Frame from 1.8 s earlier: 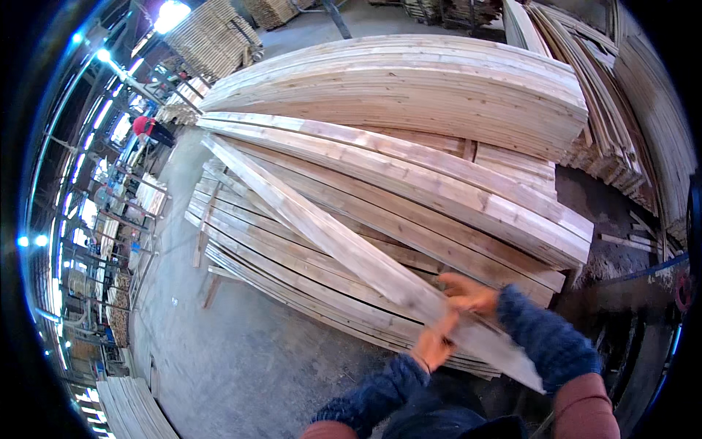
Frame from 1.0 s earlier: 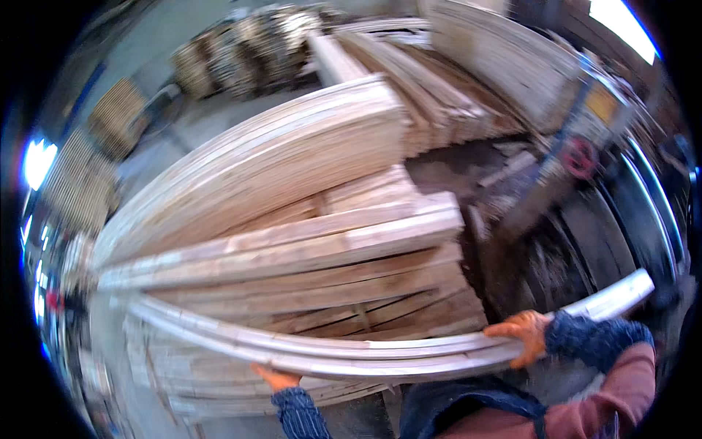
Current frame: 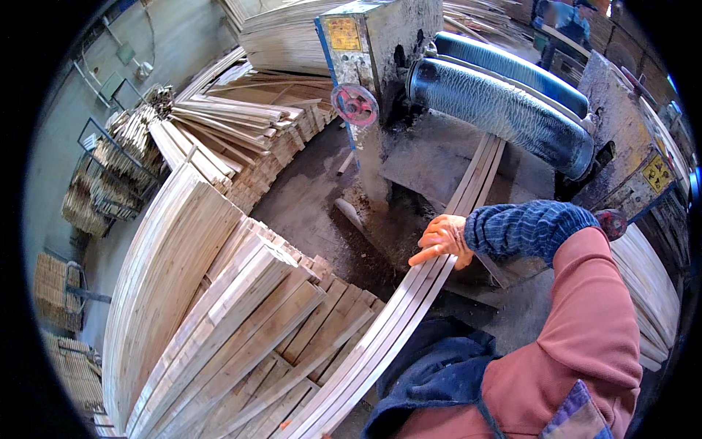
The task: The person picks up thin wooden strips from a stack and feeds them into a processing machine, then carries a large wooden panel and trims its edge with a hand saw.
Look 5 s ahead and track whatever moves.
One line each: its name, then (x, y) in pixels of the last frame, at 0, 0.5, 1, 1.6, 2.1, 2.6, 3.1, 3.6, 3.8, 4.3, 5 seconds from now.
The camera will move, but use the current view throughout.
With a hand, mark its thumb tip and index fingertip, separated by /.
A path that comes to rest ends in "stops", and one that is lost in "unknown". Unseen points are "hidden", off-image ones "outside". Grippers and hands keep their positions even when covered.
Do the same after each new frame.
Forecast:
bundle of thin wooden strips: (378, 340) (323, 412) (336, 393) (374, 337) (416, 300) (450, 250) (449, 234) (418, 218) (418, 218) hidden hidden
bundle of thin wooden strips: (208, 335) (208, 335) (208, 335) (208, 335) (208, 335) (208, 335) (208, 335) (202, 336) (202, 341) (213, 373) (228, 437)
left hand: (289, 422)/(288, 402) (352, 401)/(355, 387) (338, 417)/(302, 401) (374, 364)/(336, 346) (338, 437)/(298, 418) (394, 388)/(360, 367) (353, 386)/(341, 373) (264, 369)/(264, 360) (212, 358)/(223, 354) (216, 366)/(223, 361) (311, 411)/(324, 396)
right hand: (456, 265)/(410, 265) (405, 335)/(359, 340) (449, 251)/(408, 245) (416, 301)/(376, 306) (465, 234)/(426, 217) (446, 310)/(398, 306) (402, 333)/(380, 319) (284, 244)/(291, 227) (278, 246)/(286, 233) (311, 272)/(318, 269) (293, 412)/(289, 397)

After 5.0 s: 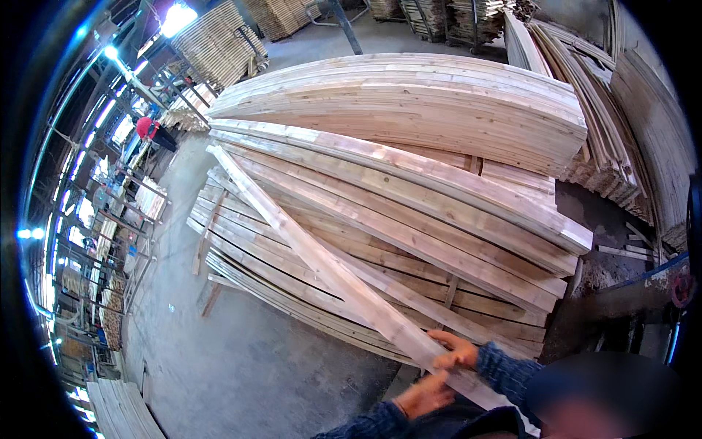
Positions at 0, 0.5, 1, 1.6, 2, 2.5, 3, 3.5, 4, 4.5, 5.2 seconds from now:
bundle of thin wooden strips: (346, 285) (412, 322) (504, 393) (550, 412) (515, 417) (501, 405) (532, 407) (569, 411) (582, 404) (618, 409) (631, 395)
left hand: (437, 369)/(451, 368) (361, 302)/(380, 294) (388, 319)/(404, 310) (426, 369)/(443, 349) (489, 428)/(491, 415) (485, 414)/(504, 377) (471, 413)/(502, 378) (488, 419)/(513, 382) (457, 408)/(476, 375) (536, 436)/(561, 402) (481, 386)/(474, 378)
right hand: (446, 364)/(431, 330) (522, 418)/(528, 377) (532, 429)/(544, 394) (577, 428)/(590, 402) (569, 424)/(573, 398) (598, 413)/(609, 390) (582, 418)/(590, 389) (568, 419)/(574, 393) (594, 415)/(607, 381) (578, 390)/(585, 367) (619, 390)/(626, 381)

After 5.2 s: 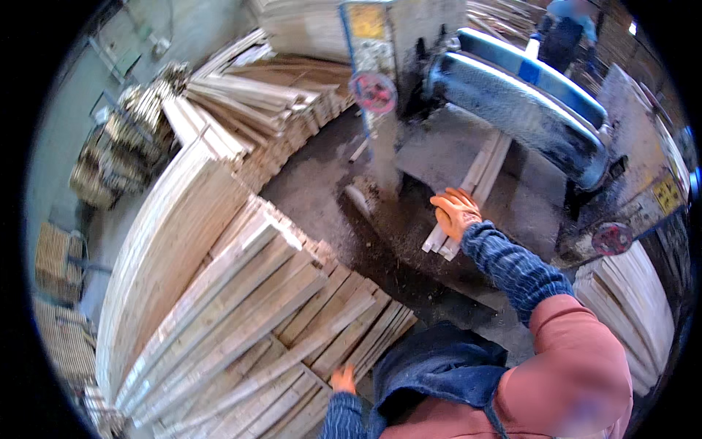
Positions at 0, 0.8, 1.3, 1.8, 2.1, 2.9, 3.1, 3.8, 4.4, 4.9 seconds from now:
bundle of thin wooden strips: (483, 176) (484, 142) hidden hidden hidden hidden hidden hidden hidden hidden
left hand: (357, 361)/(354, 360) (321, 361)/(321, 350) (484, 334)/(473, 322) (540, 325)/(538, 326) (587, 310)/(585, 313) (612, 372)/(611, 372) (625, 370)/(623, 370) (640, 395)/(640, 395) unknown
right hand: (440, 213)/(437, 200) (513, 398)/(519, 397) outside (576, 423)/(571, 426) outside outside outside unknown

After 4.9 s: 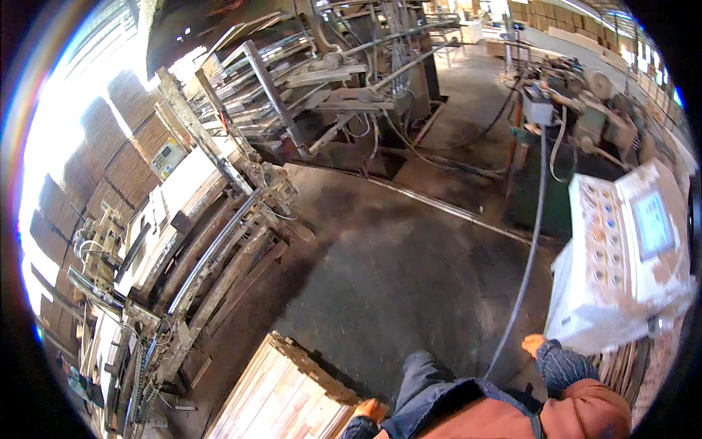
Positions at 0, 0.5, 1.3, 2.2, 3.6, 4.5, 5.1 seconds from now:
left hand: (383, 407)/(379, 405) (370, 291)/(369, 294) (414, 218)/(413, 222) (434, 114)/(435, 117) (460, 79)/(461, 82) (470, 63)/(471, 63) (470, 59)/(470, 59)
right hand: (518, 347)/(521, 345) (484, 255)/(485, 256) (479, 157)/(480, 158) (506, 139)/(506, 142) (517, 101)/(519, 103) (515, 78)/(516, 81) (488, 53)/(489, 55)

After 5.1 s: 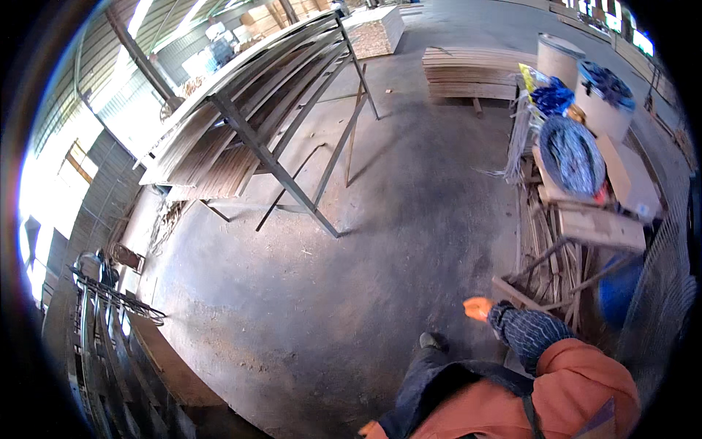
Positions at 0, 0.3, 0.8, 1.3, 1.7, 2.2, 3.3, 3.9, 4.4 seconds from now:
large wooden panel: (236, 165) (236, 165) (236, 165) (236, 165) (236, 165) (236, 165) (325, 80) (320, 85) (320, 70)
left hand: (377, 411)/(380, 415) (356, 275)/(359, 278) (375, 227)/(380, 230) (350, 132)/(351, 135) (366, 104)/(368, 107) (368, 90)/(368, 92) (340, 59)/(341, 62) (346, 54)/(348, 60) (353, 43)/(353, 49)
right hand: (464, 313)/(464, 307) (499, 294)/(503, 296) (464, 156)/(467, 160) (444, 137)/(446, 141) (447, 116)/(449, 118) (410, 69)/(412, 73) (400, 46)/(401, 49) (397, 41)/(398, 43) (371, 34)/(370, 37)

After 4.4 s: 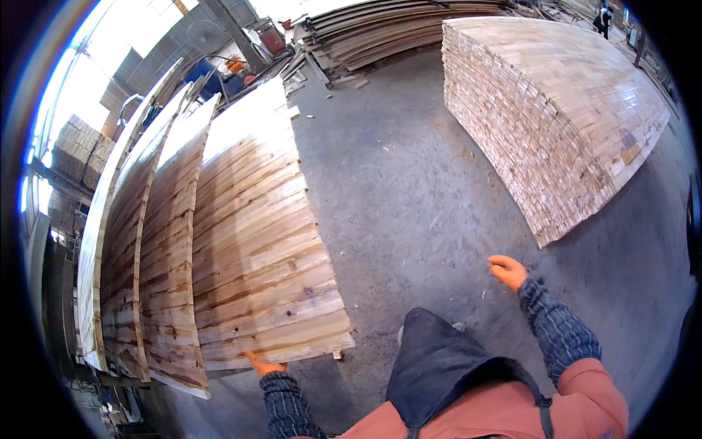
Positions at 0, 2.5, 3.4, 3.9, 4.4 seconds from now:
large wooden panel: (241, 247) (296, 242) (294, 143) (308, 129) (304, 143)
hand saw: hidden outside (366, 17) (322, 57) (345, 62)
left hand: (242, 353)/(254, 344) outside (407, 139)/(395, 146) (367, 176)/(366, 179) (370, 195)/(370, 211)
right hand: (488, 269)/(486, 262) (422, 247)/(416, 241) (406, 51)/(393, 53) (360, 55)/(357, 63) (343, 43)/(338, 53)

